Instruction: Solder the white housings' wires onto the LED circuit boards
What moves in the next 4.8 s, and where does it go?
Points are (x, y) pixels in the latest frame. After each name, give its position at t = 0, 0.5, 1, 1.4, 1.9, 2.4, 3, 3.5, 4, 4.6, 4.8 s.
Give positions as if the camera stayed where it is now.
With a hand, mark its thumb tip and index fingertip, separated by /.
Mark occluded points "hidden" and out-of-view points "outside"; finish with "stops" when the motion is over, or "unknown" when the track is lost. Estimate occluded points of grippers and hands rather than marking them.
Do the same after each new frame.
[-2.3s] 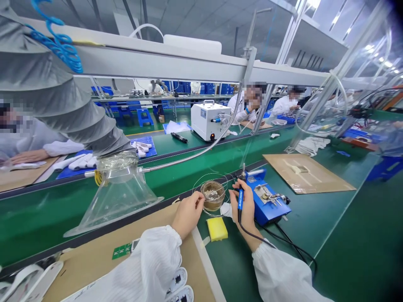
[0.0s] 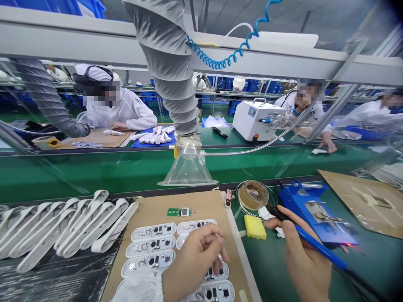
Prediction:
blue soldering iron: (302, 232) (325, 211) (324, 219) (306, 252) (250, 235) (230, 235) (218, 237) (216, 240) (212, 242) stops
small green circuit board: (179, 212) (179, 212) (179, 212) (179, 212) (179, 212) (186, 209) stops
thin solder wire: (227, 232) (238, 232) (248, 232) (209, 189) (186, 183) (222, 173) (224, 173) (224, 173) (225, 173) (227, 173) (228, 174)
right hand: (287, 218)/(280, 209) (297, 195)/(290, 196) (304, 203)/(295, 201) (290, 242)/(280, 228) (236, 231)/(236, 222) (217, 229)/(216, 223) (212, 233)/(209, 223) (211, 236)/(207, 224) stops

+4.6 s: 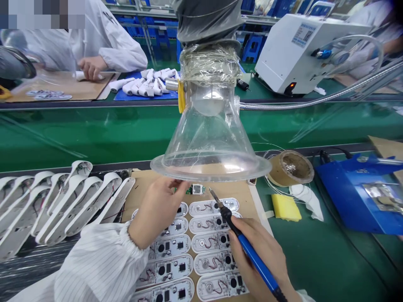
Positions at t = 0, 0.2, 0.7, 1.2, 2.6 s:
blue soldering iron: (243, 243) (241, 242) (238, 241) (240, 242) (299, 234)
thin solder wire: (262, 140) (263, 143) (262, 142) (264, 143) (251, 142)
left hand: (189, 179)/(190, 189) (190, 180)/(192, 187) (189, 180)/(191, 184) (187, 175)/(192, 178) (200, 174)/(196, 180)
right hand: (233, 233)/(228, 218) (232, 232)/(226, 218) (230, 231)/(223, 218) (232, 234)/(226, 219) (285, 221)/(277, 210)

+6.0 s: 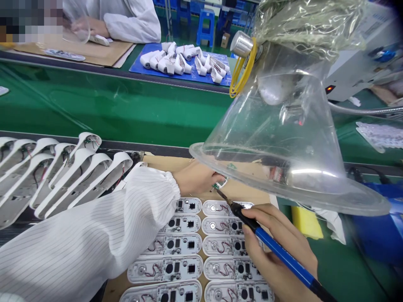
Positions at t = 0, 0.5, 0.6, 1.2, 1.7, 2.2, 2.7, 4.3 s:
blue soldering iron: (269, 242) (272, 242) (272, 243) (266, 240) (271, 244) (344, 287) outside outside
small green circuit board: hidden hidden hidden (219, 184) (217, 185) (226, 184) (238, 181) (235, 186)
right hand: (248, 227)/(244, 211) (250, 226)/(245, 211) (251, 228)/(244, 214) (250, 225)/(240, 214) (258, 231)/(249, 223) (318, 261)/(312, 252) (364, 278)/(352, 265) outside

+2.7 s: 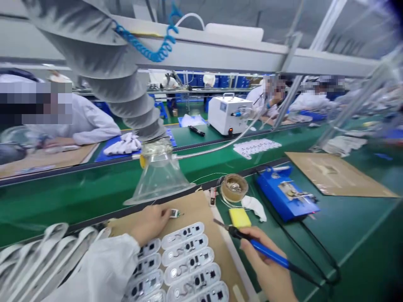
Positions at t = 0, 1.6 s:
blue soldering iron: (261, 247) (304, 233)
right hand: (242, 238)/(239, 234) (279, 218)/(277, 214)

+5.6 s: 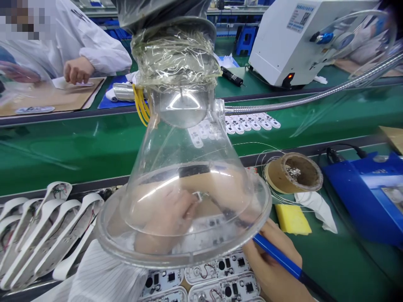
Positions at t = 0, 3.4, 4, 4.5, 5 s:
blue soldering iron: (264, 245) (275, 247) (303, 253) (311, 260) (321, 268)
small green circuit board: (197, 197) (198, 198) (195, 197) (77, 223) hidden
thin solder wire: (246, 143) (248, 143) (254, 147) (105, 178) (166, 195)
left hand: (199, 206)/(198, 193) (194, 197)/(194, 196) (192, 203)/(195, 193) (74, 229)/(69, 234) (113, 245)/(113, 259)
right hand: (242, 230)/(237, 221) (250, 231)/(247, 223) (277, 238)/(276, 223) unknown

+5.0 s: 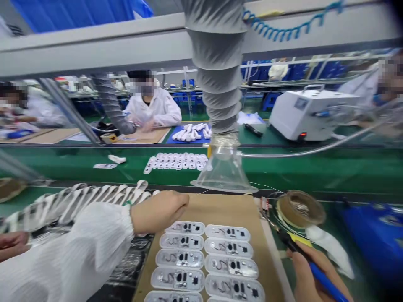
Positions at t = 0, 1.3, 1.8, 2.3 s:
thin solder wire: (211, 190) outside outside (375, 185)

